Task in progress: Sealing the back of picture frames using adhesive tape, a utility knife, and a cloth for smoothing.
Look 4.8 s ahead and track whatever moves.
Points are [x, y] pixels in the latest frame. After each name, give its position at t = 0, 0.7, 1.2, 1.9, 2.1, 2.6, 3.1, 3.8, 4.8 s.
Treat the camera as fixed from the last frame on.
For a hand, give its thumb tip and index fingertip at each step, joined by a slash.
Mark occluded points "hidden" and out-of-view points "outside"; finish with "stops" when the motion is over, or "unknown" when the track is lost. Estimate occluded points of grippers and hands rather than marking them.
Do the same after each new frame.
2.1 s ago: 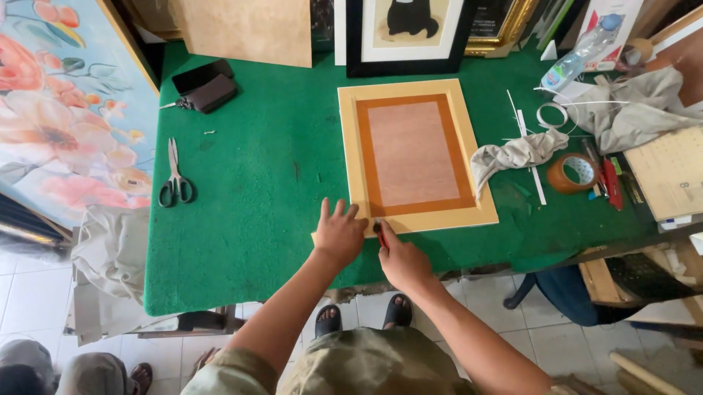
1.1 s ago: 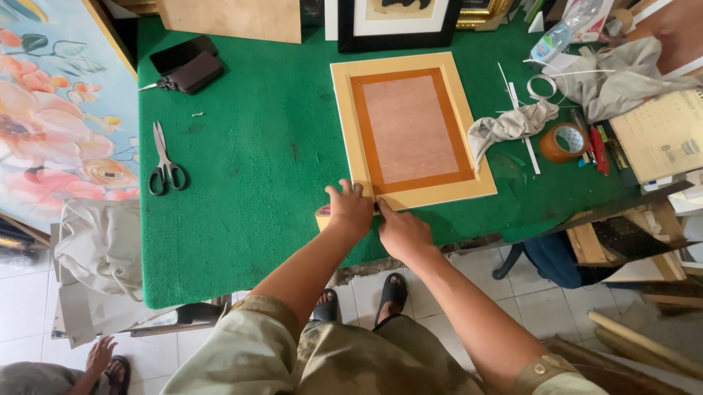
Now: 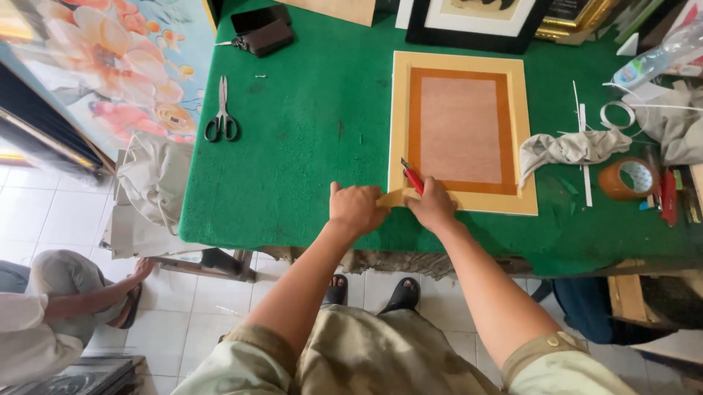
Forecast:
white picture frame with portrait sketch: [460, 132] [460, 132] [460, 132] [460, 132] [460, 132] [463, 130] [523, 81] [599, 21] outside
tan paper tape roll: [379, 201] [329, 172] stops
red utility knife: [413, 178] [418, 186] [481, 195] [569, 188] [595, 185] stops
small off-white cloth: [571, 148] [571, 148] [571, 148] [600, 139] [620, 133] [610, 139] stops
left hand: [384, 210]/[378, 204] [338, 197]/[337, 182] [403, 240]/[417, 209] [486, 210]/[482, 175] [471, 189]/[467, 173] [404, 128]/[381, 134] [415, 60]/[431, 77] outside [419, 37]/[441, 31]
right hand: [401, 199]/[421, 183] [408, 213]/[420, 195] [469, 209]/[480, 198] [540, 168]/[544, 152] [571, 149]/[575, 151] [528, 115]/[538, 120] [646, 52]/[612, 81] outside/[698, 10] [678, 43]/[682, 25]

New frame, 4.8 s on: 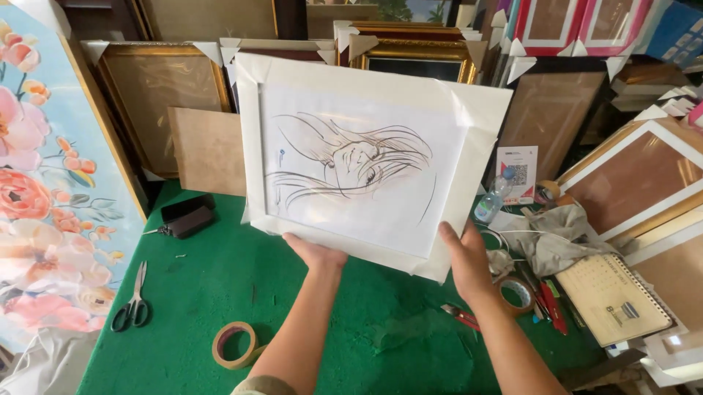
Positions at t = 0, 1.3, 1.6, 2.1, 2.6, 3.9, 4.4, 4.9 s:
white picture frame with portrait sketch: [360, 165] [235, 114] [221, 119] [227, 117] [238, 111] [248, 147] stops
black picture frame with cat print: [358, 162] [358, 162] [358, 162] [358, 162] [358, 162] [384, 222] [366, 251] [362, 264]
left hand: [279, 232]/[307, 217] [267, 127]/[247, 125] [246, 130]/[228, 129] [250, 120]/[232, 124] [259, 117]/[253, 115] [339, 260]/[363, 291] [295, 268]/[292, 290] [306, 272]/[294, 281]
right hand: [441, 224]/[449, 206] [245, 69]/[266, 70] [228, 81]/[245, 82] [231, 78]/[238, 79] [272, 57]/[284, 59] [418, 155]/[410, 140] [447, 236]/[449, 243] [454, 250]/[447, 258]

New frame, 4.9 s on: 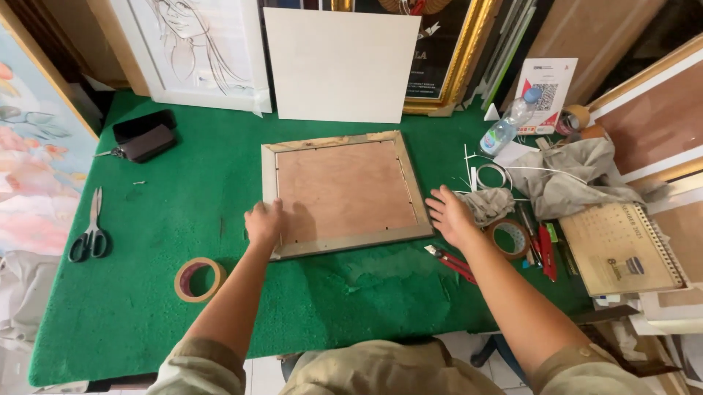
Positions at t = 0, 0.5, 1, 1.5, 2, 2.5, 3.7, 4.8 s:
orange-brown packing tape roll: [507, 239] [508, 235] [438, 241] [326, 245] [292, 244] [298, 238] [308, 237] [304, 242]
left hand: [278, 200]/[267, 208] [432, 257]/[429, 234] [429, 265]/[421, 249] [346, 269]/[333, 265] [327, 266]/[314, 258] [338, 259]/[322, 253] stops
right hand: [443, 184]/[434, 191] [495, 252]/[499, 237] [447, 249]/[453, 227] [350, 257]/[352, 252] [329, 258]/[333, 252] [332, 255]/[339, 224] [340, 252]/[349, 215] [346, 246]/[348, 213]

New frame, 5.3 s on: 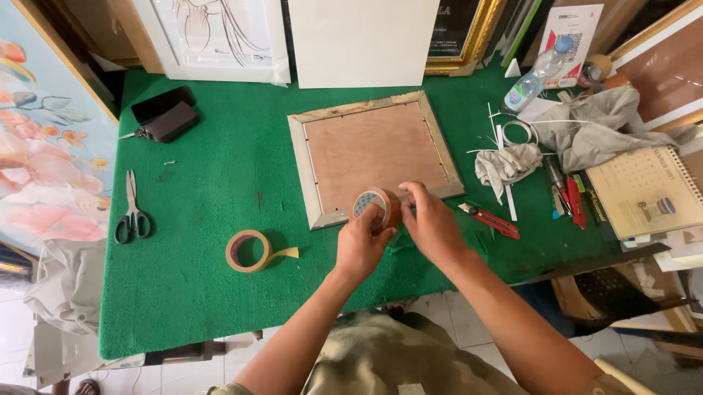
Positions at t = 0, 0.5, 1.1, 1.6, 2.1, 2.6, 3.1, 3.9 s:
orange-brown packing tape roll: [377, 210] [369, 204] [375, 204] [367, 203] [367, 206] [370, 203] [366, 202] [291, 212]
left hand: [395, 231]/[381, 222] [389, 223]/[374, 217] [393, 223]/[381, 218] [389, 223]/[375, 217] [387, 226]/[372, 223] [389, 226]/[375, 222] [383, 216]/[368, 216] [296, 229]/[287, 201]
right hand: [404, 211]/[400, 189] [393, 212]/[397, 177] [401, 209]/[399, 191] [394, 213]/[395, 180] [391, 211]/[395, 180] [397, 207]/[404, 191] [393, 202]/[393, 198] [469, 174]/[470, 175]

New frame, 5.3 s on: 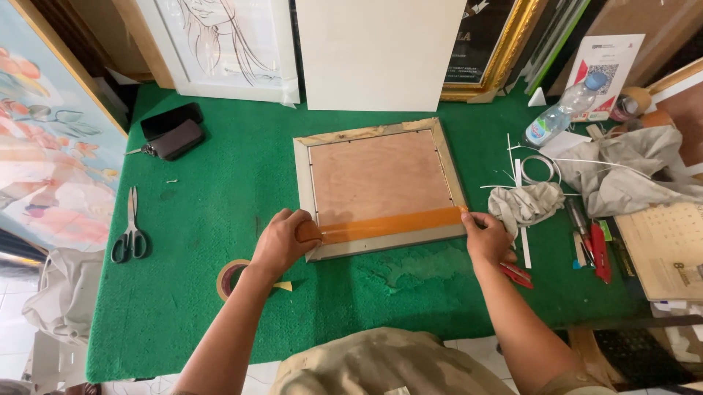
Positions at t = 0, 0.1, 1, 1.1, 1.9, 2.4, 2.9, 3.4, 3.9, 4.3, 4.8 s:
orange-brown packing tape roll: [305, 232] [306, 231] [303, 231] [303, 230] [304, 230] [306, 228] [281, 231] [269, 236] [268, 232] [268, 234] [266, 221]
small off-white cloth: [525, 204] [525, 204] [526, 205] [509, 206] [480, 237] [457, 237] [363, 219] [347, 217] [341, 219] [337, 226] [335, 223]
left hand: [315, 247]/[309, 222] [315, 248]/[309, 222] [314, 246]/[307, 221] [315, 246]/[307, 222] [314, 247]/[307, 222] [316, 246]/[308, 222] [292, 248]/[279, 222] [280, 250]/[272, 227] [279, 245]/[271, 222] [278, 248]/[270, 224] [275, 234]/[269, 213]
right hand: [463, 216]/[469, 219] [464, 216]/[470, 216] [528, 197]/[525, 190] [508, 201]/[505, 195] [446, 234]/[448, 217] [424, 234]/[427, 216] [344, 248]/[328, 230] [324, 242]/[309, 230] [323, 240]/[308, 226] [317, 256]/[304, 250] [318, 247]/[303, 240]

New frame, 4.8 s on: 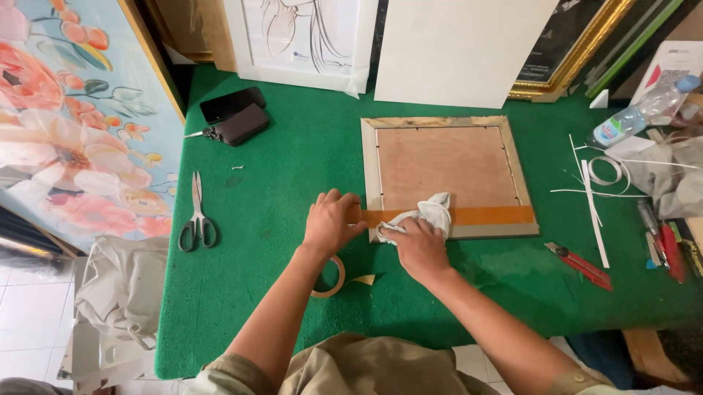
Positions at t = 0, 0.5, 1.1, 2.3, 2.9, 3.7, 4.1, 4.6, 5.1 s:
small off-white cloth: [423, 217] [420, 216] [534, 236] [579, 243] [595, 235] [518, 226] [544, 232] [463, 241] [544, 238]
left hand: [362, 226]/[356, 205] [364, 226]/[358, 205] [365, 227]/[357, 207] [513, 269]/[511, 225] [529, 266]/[515, 221] [440, 266]/[421, 233] [408, 275]/[402, 239] [398, 284]/[397, 243] [405, 278]/[396, 242]
right hand: [402, 242]/[385, 234] [388, 238]/[377, 233] [500, 226]/[500, 208] [539, 234]/[530, 214] [547, 220]/[535, 203] [464, 227]/[450, 214] [503, 219]/[489, 200] [416, 243]/[395, 231] [505, 227]/[502, 202]

